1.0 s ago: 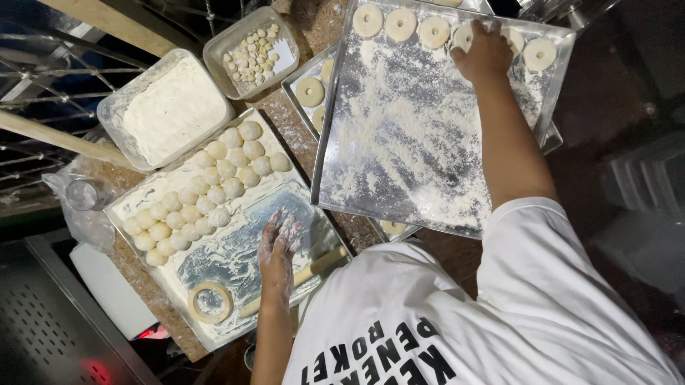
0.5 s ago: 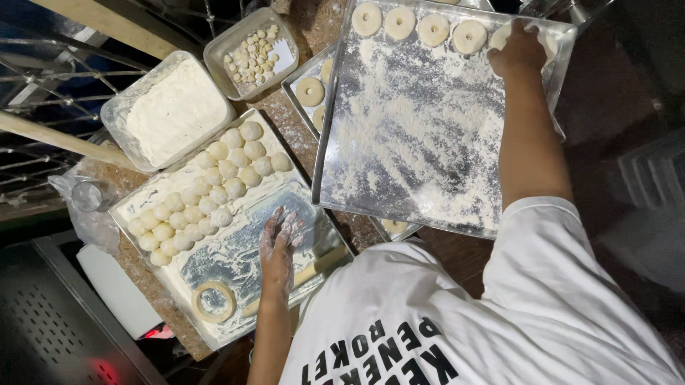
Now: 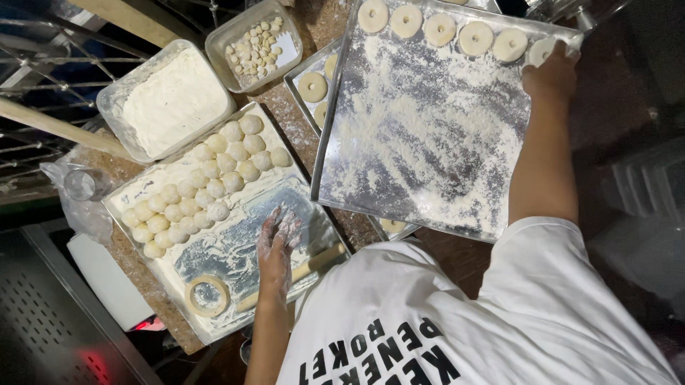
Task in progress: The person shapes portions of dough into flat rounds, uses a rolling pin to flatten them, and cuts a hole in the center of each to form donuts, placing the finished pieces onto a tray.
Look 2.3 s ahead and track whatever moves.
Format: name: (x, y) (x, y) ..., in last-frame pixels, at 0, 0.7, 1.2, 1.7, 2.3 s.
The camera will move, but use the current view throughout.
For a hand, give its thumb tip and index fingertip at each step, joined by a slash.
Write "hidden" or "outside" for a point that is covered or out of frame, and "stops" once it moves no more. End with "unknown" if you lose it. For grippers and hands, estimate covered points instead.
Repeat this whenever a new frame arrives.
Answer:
raw dough donut: (545, 52) (543, 49) (534, 53) (526, 56) (526, 56)
left hand: (282, 232)/(270, 219) (283, 232)/(276, 215) (218, 253)/(212, 235) (205, 166)/(195, 156) (204, 163)/(191, 148)
right hand: (529, 65)/(561, 38) (535, 69)/(558, 36) (346, 162)/(342, 150) (230, 163)/(226, 145) (214, 163)/(209, 140)

